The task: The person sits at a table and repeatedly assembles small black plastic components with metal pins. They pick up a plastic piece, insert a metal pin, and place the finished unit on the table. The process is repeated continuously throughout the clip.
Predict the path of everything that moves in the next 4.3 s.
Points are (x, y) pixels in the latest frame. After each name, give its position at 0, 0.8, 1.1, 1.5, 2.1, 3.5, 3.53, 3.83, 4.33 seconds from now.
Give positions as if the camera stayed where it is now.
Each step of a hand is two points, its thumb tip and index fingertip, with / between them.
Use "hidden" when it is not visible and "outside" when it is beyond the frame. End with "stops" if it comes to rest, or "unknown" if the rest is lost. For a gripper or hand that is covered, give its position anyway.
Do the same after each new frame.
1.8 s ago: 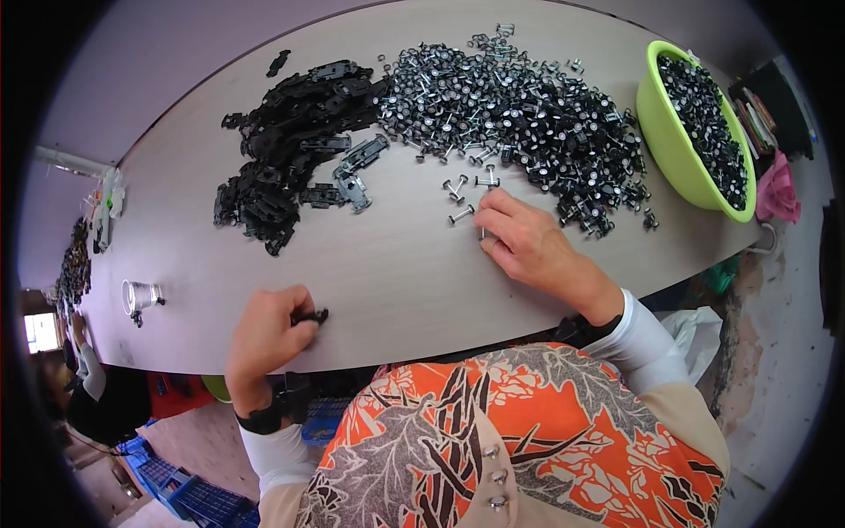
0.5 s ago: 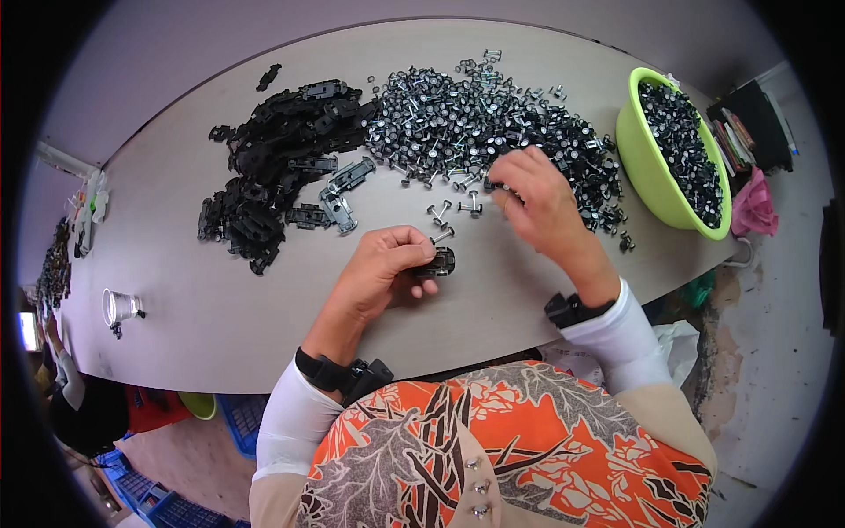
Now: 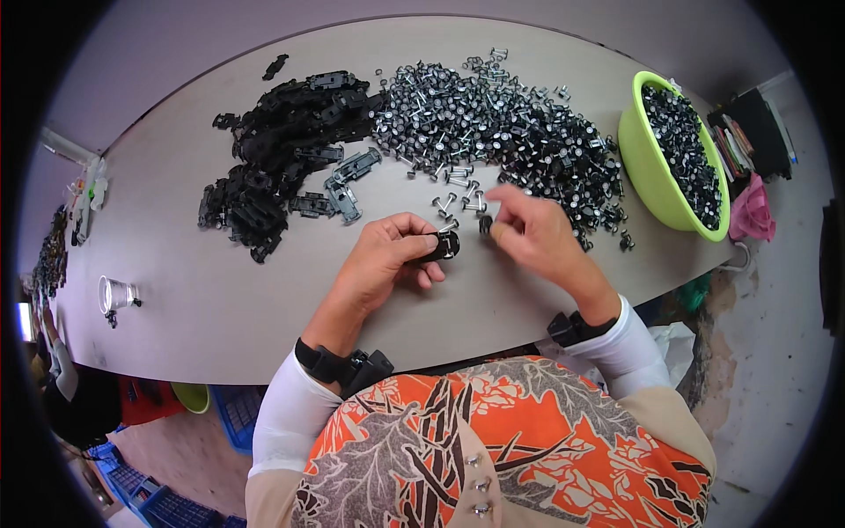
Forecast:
black plastic toy car chassis: (437, 247) (439, 248) (441, 248) (436, 260) (433, 266) hidden hidden hidden (294, 327)
black plastic toy car chassis: (343, 201) (343, 201) (343, 201) (343, 201) (343, 201) (342, 198) (343, 196) (341, 200) (449, 253)
metal axle pin with wheels: hidden hidden hidden hidden hidden (494, 200) (494, 201) (500, 215) (473, 253)
small black gearbox with wheels: (486, 224) (491, 246) (493, 248) (447, 258) (439, 259) hidden hidden hidden hidden
left hand: (433, 237)/(435, 239) (424, 219)/(444, 235) (426, 224)/(443, 236) (422, 227)/(449, 244) (430, 230)/(443, 254) (341, 193)/(323, 188) (342, 194)/(325, 187) (338, 205)/(327, 193) (451, 246)/(446, 242)
right hand: (497, 227)/(491, 205) (511, 246)/(499, 238) (509, 242)/(496, 239) (464, 267)/(459, 261) (452, 270)/(449, 265) (490, 212)/(486, 191) (491, 213)/(488, 192) (487, 221)/(484, 199) (473, 270)/(478, 234)

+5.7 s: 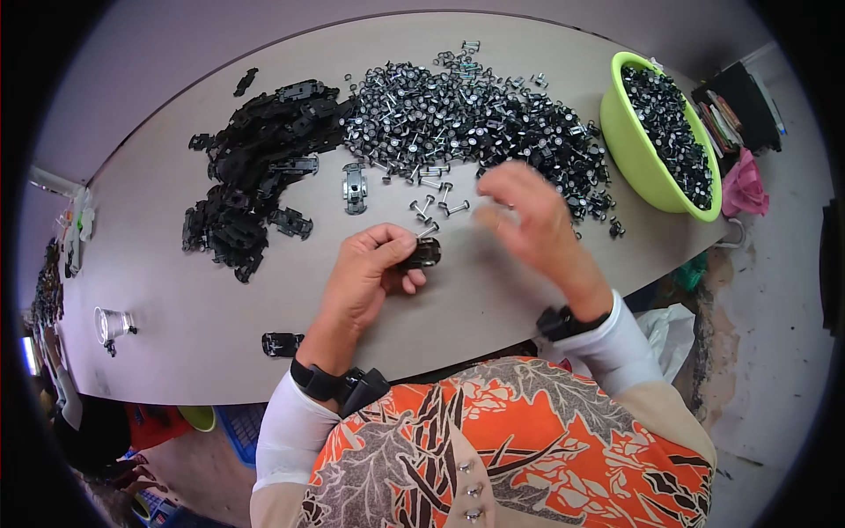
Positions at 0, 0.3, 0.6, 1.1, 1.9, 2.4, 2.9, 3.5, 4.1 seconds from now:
black plastic toy car chassis: (417, 255) (418, 255) (418, 259) (427, 261) (422, 278) (359, 322) (264, 371) stops
black plastic toy car chassis: (291, 223) (291, 223) (291, 223) (291, 223) (291, 223) (291, 223) (291, 223) (333, 239) (417, 247)
metal axle pin with wheels: hidden hidden hidden hidden hidden hidden (447, 208) (469, 248) (466, 244)
small black gearbox with wheels: hidden (477, 181) (476, 212) (473, 261) (428, 269) hidden hidden hidden hidden
left hand: (410, 237)/(414, 242) (413, 237)/(419, 236) (412, 238)/(417, 242) (411, 231)/(432, 244) (417, 258)/(427, 276) (361, 318)/(343, 320) (250, 360)/(232, 355) (334, 248)/(321, 232) (421, 243)/(417, 240)
right hand: (481, 215)/(483, 192) (494, 182)/(488, 179) (489, 240)/(492, 241) (486, 264)/(480, 259) (440, 284)/(435, 281) (476, 237)/(460, 223) (462, 214)/(454, 212) (474, 259)/(465, 233) (466, 262)/(458, 231)

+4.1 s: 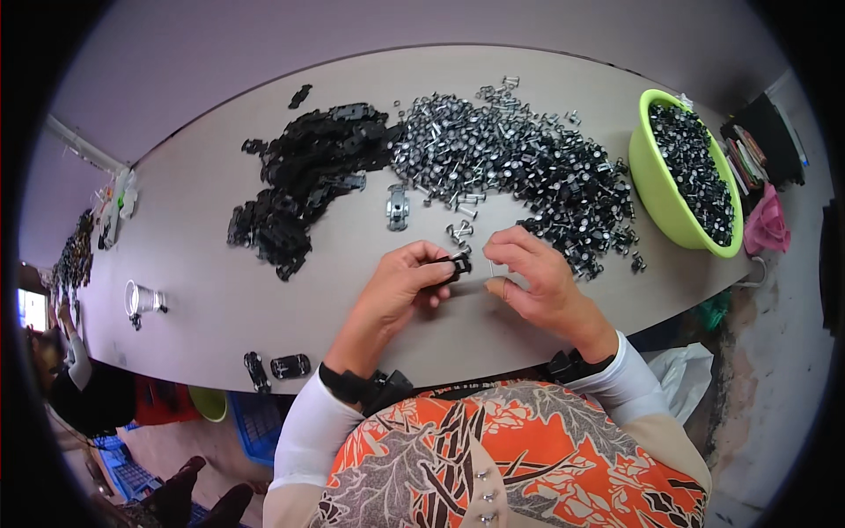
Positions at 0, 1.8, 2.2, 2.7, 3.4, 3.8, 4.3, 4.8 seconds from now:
black plastic toy car chassis: (448, 268) (425, 278) (434, 280) (447, 280) (452, 282) (447, 281) (445, 281) (453, 283)
metal axle pin with wheels: (492, 268) (499, 262) (502, 260) (468, 277) (465, 280) (461, 277) (459, 277) hidden
small black gearbox with wheels: hidden hidden hidden hidden (521, 233) (509, 243) (521, 263) (503, 259)
left hand: (451, 264)/(448, 262) (420, 257)/(435, 261) (431, 265)/(444, 262) (428, 250)/(455, 263) (443, 274)/(449, 271) (441, 272)/(447, 269) (439, 271)/(445, 270) (434, 254)/(458, 272)
right hand: (491, 285)/(486, 255) (501, 275)/(503, 255) (503, 274)/(503, 252) (471, 288)/(465, 257) (532, 231)/(523, 220) (519, 239)/(516, 240) (544, 280)/(542, 280) (515, 271)/(509, 266)

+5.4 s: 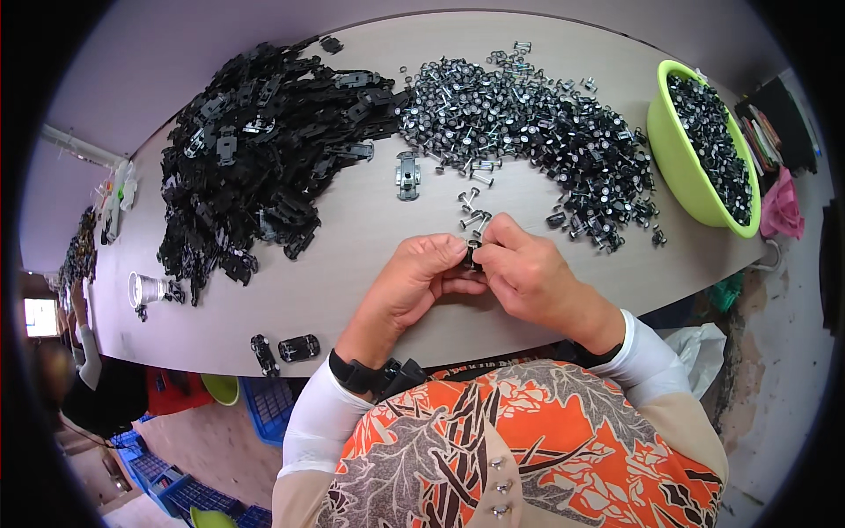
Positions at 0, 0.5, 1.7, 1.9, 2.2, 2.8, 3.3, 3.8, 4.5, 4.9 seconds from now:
black plastic toy car chassis: (469, 259) (435, 284) (297, 339) stops
black plastic toy car chassis: (408, 176) (408, 176) (411, 177) (401, 202) (458, 240) (477, 268) (468, 249) (461, 244) (453, 267) (445, 278)
metal axle pin with wheels: hidden hidden (500, 221) (491, 225) (481, 248) (490, 267) (483, 247) hidden hidden hidden
small black gearbox with wheels: hidden hidden hidden hidden hidden (560, 220) (535, 221) (511, 222) (461, 264) hidden
left hand: (457, 239)/(474, 253) (455, 288)/(444, 291) (413, 191)/(393, 179) (427, 212)/(413, 189) (456, 219)/(456, 227) (472, 238)/(476, 256) (459, 231)/(464, 235) (444, 219)/(463, 231) (441, 259)/(443, 272) (454, 285)/(439, 288)
right hand: (487, 268)/(484, 262) (463, 304)/(440, 280) (502, 230)/(502, 214) (494, 240)/(489, 213) (483, 260)/(477, 229) (488, 284)/(489, 261) (531, 255)/(529, 252) (523, 233)/(518, 230) (476, 278)/(473, 276) (465, 292)/(455, 282)

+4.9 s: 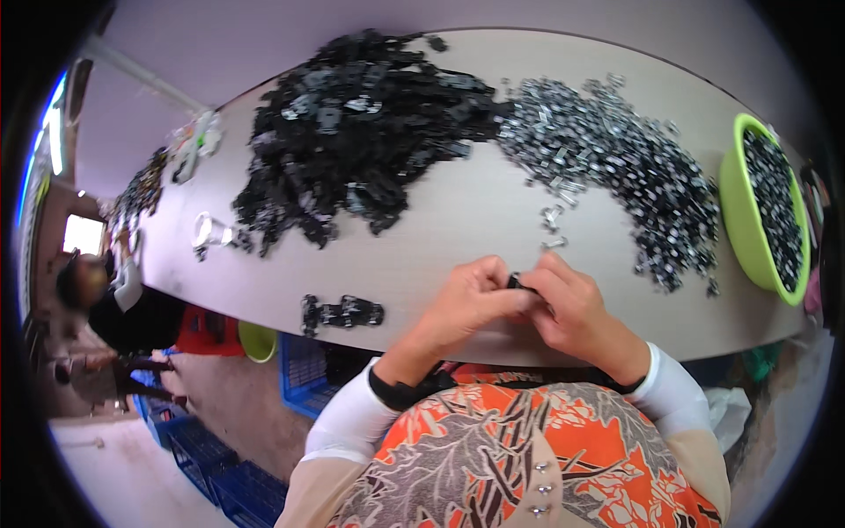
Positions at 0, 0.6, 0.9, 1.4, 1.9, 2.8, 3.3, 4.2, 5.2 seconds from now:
black plastic toy car chassis: (518, 284) (349, 327) hidden hidden hidden hidden hidden hidden hidden
black plastic toy car chassis: hidden hidden hidden (436, 223) (520, 237) (514, 236) (515, 235) (533, 262) (529, 266)
metal axle pin with wheels: hidden (551, 224) (552, 225) (588, 255) (567, 271) (549, 289) (543, 301) (547, 263) (545, 266)
left hand: (522, 293)/(508, 293) (353, 323)/(342, 335) (320, 310)/(302, 315) (427, 238)/(418, 230) (524, 256)/(524, 235) (509, 216)/(515, 224) (517, 238)/(509, 222) (531, 248)/(535, 251) (530, 264)/(533, 260)
right hand: (531, 301)/(526, 290) (564, 238)/(557, 235) (569, 229)/(566, 226) (582, 254)/(582, 252) (569, 278)/(567, 262) (558, 283)/(559, 275) (546, 302)/(556, 281) (537, 280)/(539, 242) (609, 273)/(614, 249)

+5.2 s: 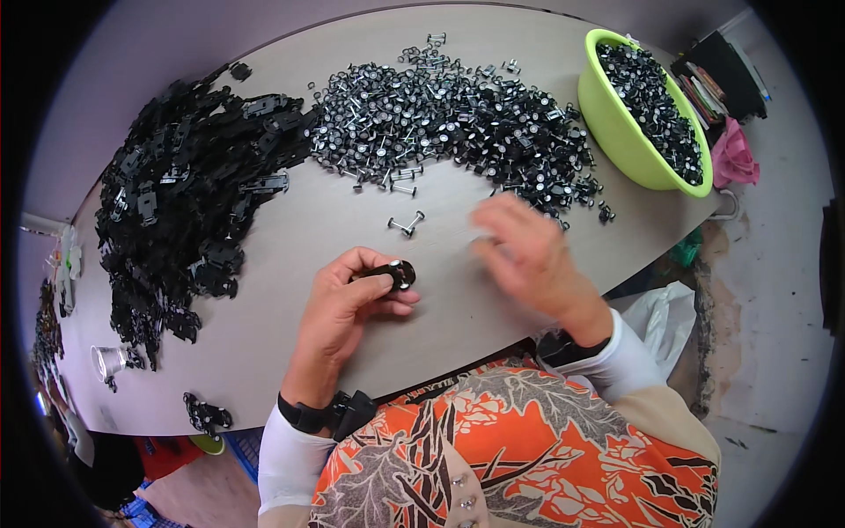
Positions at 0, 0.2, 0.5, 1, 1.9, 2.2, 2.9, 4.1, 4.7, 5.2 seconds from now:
black plastic toy car chassis: hidden hidden hidden hidden hidden hidden hidden (228, 240) (287, 306) (314, 321)
small black gearbox with wheels: hidden (502, 235) (456, 257) (462, 261) (404, 272) (402, 266) hidden hidden hidden hidden
metal axle pin with wheels: (415, 222) (415, 222) (415, 222) (415, 222) (415, 222) (415, 222) (415, 222) (442, 234) (447, 245) (449, 249)
left hand: (389, 275)/(391, 268) (399, 274)/(399, 268) (389, 264)/(394, 259) (388, 260)/(400, 253) (369, 250)/(408, 259) (384, 258)/(404, 265) (406, 281)/(392, 290) (235, 244)/(213, 248) (289, 311)/(276, 300) (317, 327)/(302, 317)
right hand: (482, 247)/(477, 222) (509, 241)/(505, 230) (482, 249)/(469, 234) (465, 268)/(465, 262) (426, 282)/(414, 278) (423, 272)/(414, 269) (407, 300)/(377, 284) (448, 249)/(443, 227) (454, 256)/(447, 235) (457, 257)/(445, 237)

